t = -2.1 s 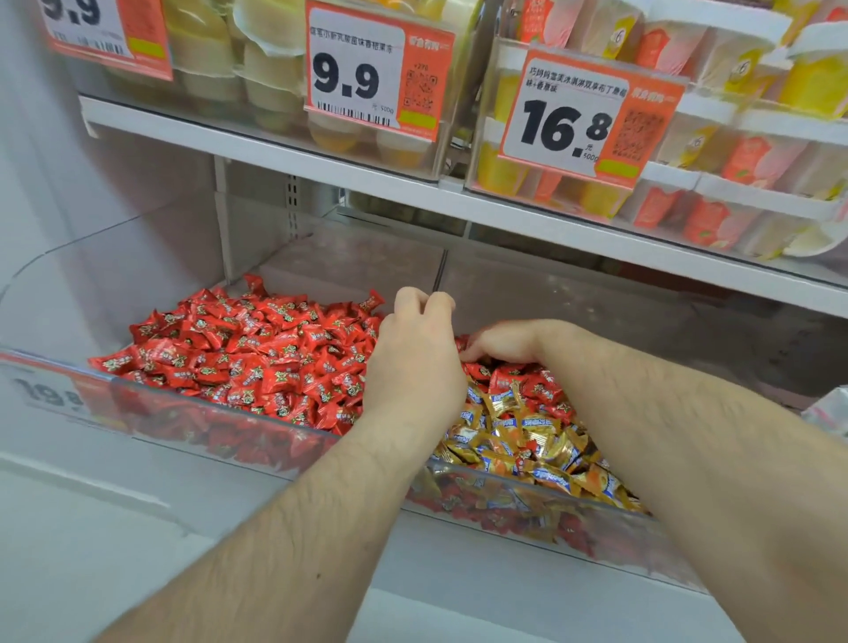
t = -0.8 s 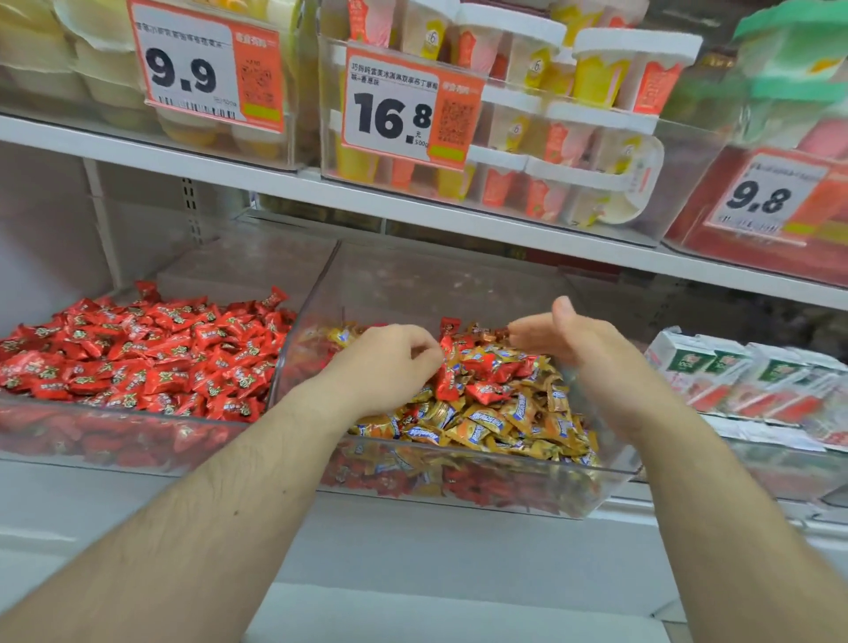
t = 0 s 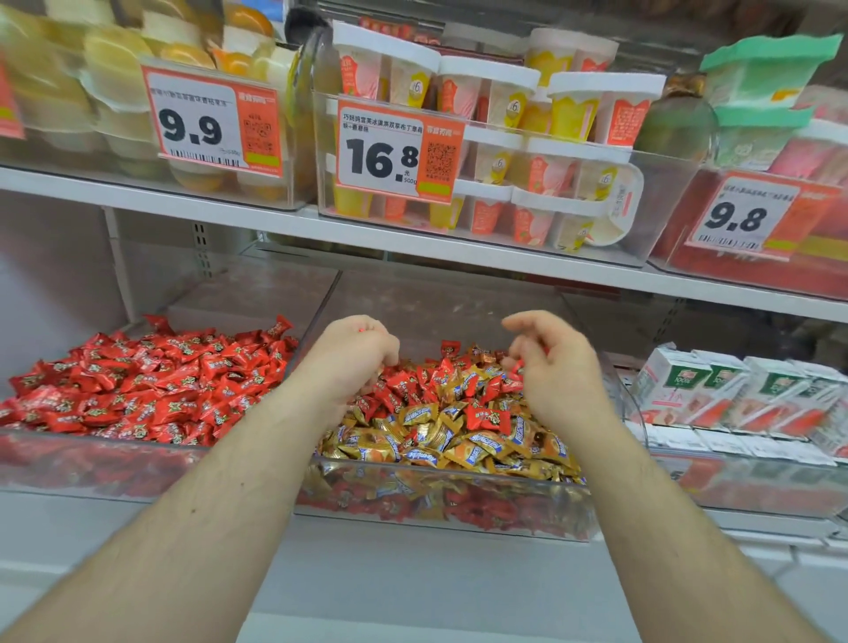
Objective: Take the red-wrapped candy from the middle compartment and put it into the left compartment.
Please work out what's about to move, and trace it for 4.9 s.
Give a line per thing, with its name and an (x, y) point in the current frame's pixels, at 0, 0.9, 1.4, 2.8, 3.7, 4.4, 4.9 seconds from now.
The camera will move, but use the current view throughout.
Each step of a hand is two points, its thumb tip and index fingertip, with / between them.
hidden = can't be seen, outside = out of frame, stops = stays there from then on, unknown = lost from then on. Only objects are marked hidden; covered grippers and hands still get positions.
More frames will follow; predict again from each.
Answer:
bunch of red-wrapped candies: hidden (385, 376) (396, 368) (313, 319) hidden hidden hidden
bunch of red-wrapped candies: hidden (555, 387) (509, 379) (420, 345) hidden hidden hidden
left hand: (384, 363)/(388, 353) (397, 382)/(385, 382) (423, 368)/(409, 373) (304, 319)/(305, 315) (202, 352)/(213, 324) (377, 390)/(419, 365) (382, 378)/(401, 377)
right hand: (530, 340)/(500, 331) (527, 366)/(546, 348) (501, 379)/(501, 361) (409, 314)/(404, 333) (249, 290)/(267, 293) (478, 390)/(473, 362) (474, 392)/(463, 383)

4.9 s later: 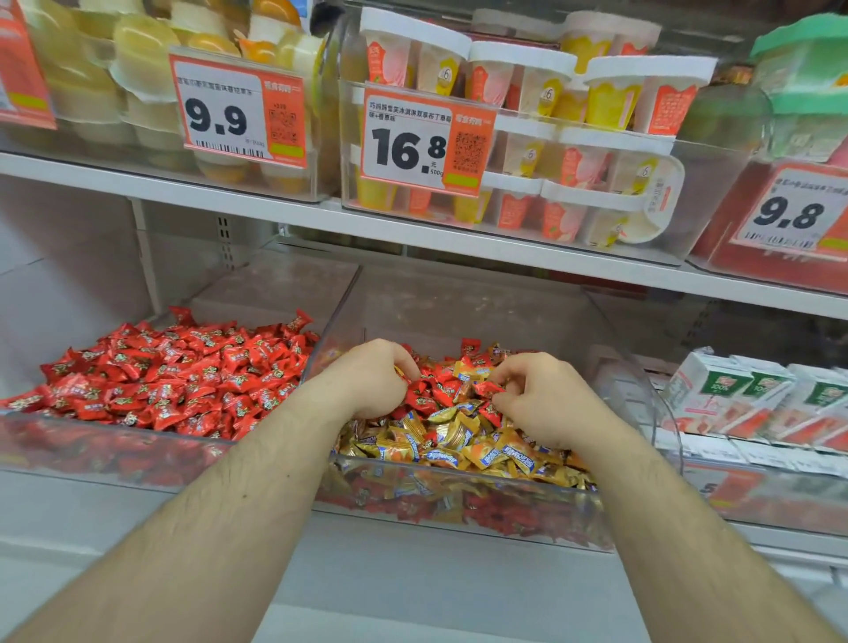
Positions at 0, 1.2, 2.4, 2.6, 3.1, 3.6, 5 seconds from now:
bunch of red-wrapped candies: hidden hidden (252, 294) (197, 315) hidden hidden hidden
bunch of red-wrapped candies: (489, 388) (541, 360) (370, 338) (282, 313) hidden hidden hidden
left hand: (401, 376)/(421, 375) (418, 330)/(405, 345) (269, 265)/(263, 290) (210, 317)/(188, 343) (299, 324)/(314, 302) (474, 452)/(486, 457) (445, 411)/(399, 440)
right hand: (496, 392)/(485, 383) (539, 346)/(527, 336) (347, 309)/(350, 322) (246, 298)/(253, 295) (365, 288)/(385, 304) (476, 394)/(502, 464) (542, 405)/(591, 441)

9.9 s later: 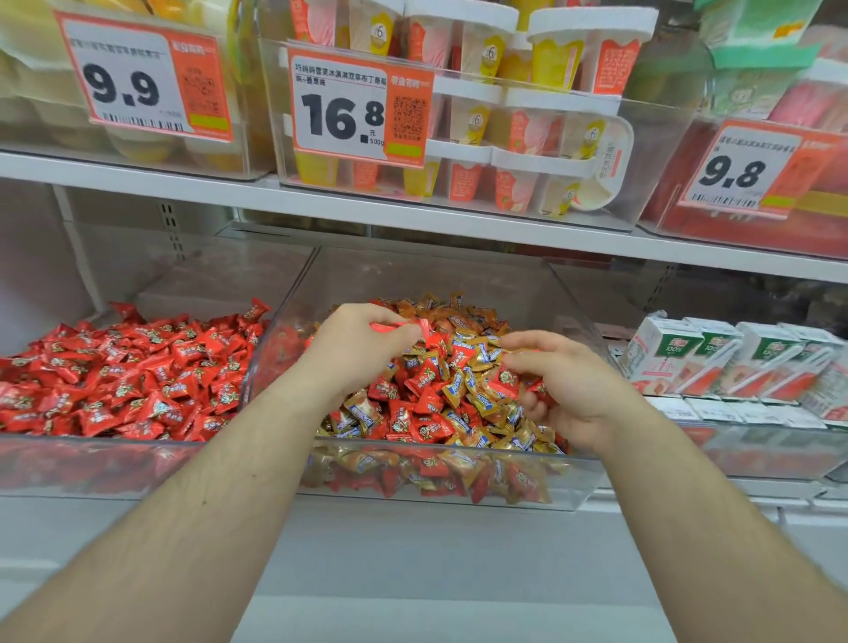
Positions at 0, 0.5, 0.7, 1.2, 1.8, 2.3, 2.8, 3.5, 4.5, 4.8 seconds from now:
bunch of red-wrapped candies: (401, 330) (192, 310) (141, 345) hidden hidden hidden hidden hidden hidden hidden
bunch of red-wrapped candies: (522, 386) (367, 350) (254, 317) hidden hidden hidden hidden hidden hidden hidden
bunch of red-wrapped candies: hidden hidden hidden hidden hidden hidden hidden hidden (381, 352) (329, 327)
left hand: (420, 320)/(415, 327) (195, 286)/(212, 296) (140, 339)/(148, 336) (135, 335)/(135, 318) (291, 319)/(301, 314) (333, 400)/(347, 373) (316, 392)/(365, 352) (358, 344)/(356, 353) (389, 352)/(387, 335) (346, 335)/(336, 320)
right hand: (502, 363)/(495, 352) (339, 328)/(325, 321) (222, 289)/(217, 295) (178, 279)/(231, 304) (382, 281)/(362, 297) (448, 391)/(446, 405) (445, 432)/(445, 423) (442, 396)/(411, 364) (442, 396)/(423, 399) (439, 400)/(435, 404)

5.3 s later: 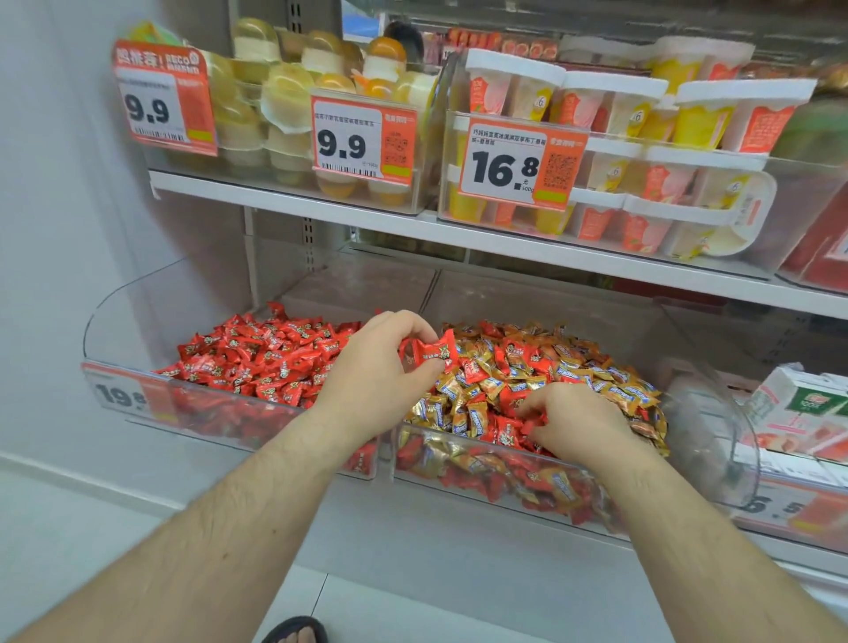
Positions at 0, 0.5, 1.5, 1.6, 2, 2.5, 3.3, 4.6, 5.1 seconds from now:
bunch of red-wrapped candies: (432, 350) (408, 317) hidden hidden hidden hidden hidden hidden hidden
bunch of red-wrapped candies: (533, 423) (567, 400) hidden hidden hidden hidden hidden hidden hidden
bunch of red-wrapped candies: hidden hidden hidden hidden hidden hidden hidden (607, 426) (583, 429)
left hand: (440, 359)/(436, 342) (418, 321)/(412, 317) (280, 400)/(304, 412) (275, 392)/(297, 407) (264, 369)/(272, 353) (352, 332)/(369, 307) (497, 404)/(521, 395) unknown
right hand: (535, 422)/(510, 413) (520, 357)/(530, 362) (346, 411)/(326, 439) (330, 410)/(303, 419) (310, 341)/(301, 329) (373, 326)/(361, 322) (585, 413)/(566, 416) (618, 414)/(605, 415) (565, 463)/(578, 455)

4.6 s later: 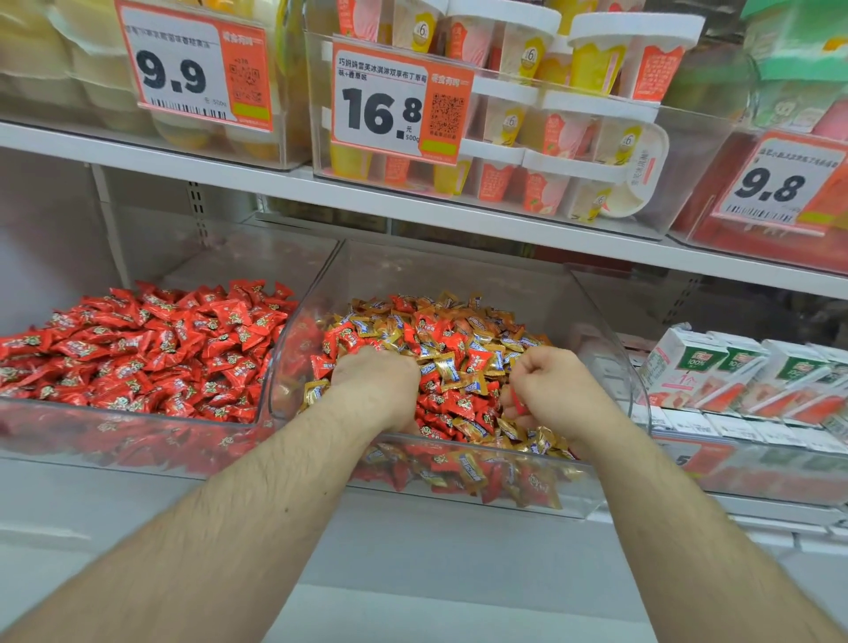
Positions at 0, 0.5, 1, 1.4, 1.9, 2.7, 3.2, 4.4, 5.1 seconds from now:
bunch of red-wrapped candies: hidden hidden hidden (407, 344) (387, 345) (389, 344) (391, 343) hidden hidden
bunch of red-wrapped candies: (515, 399) (494, 404) (528, 379) hidden hidden (487, 380) (486, 360) hidden hidden
right hand: (526, 385)/(512, 388) (476, 440)/(489, 431) (521, 375)/(500, 355) (461, 440)/(453, 427) (443, 371)/(451, 378) (459, 364)/(467, 360) (455, 341)/(462, 344) (191, 283)/(204, 307) (496, 324)/(486, 332)

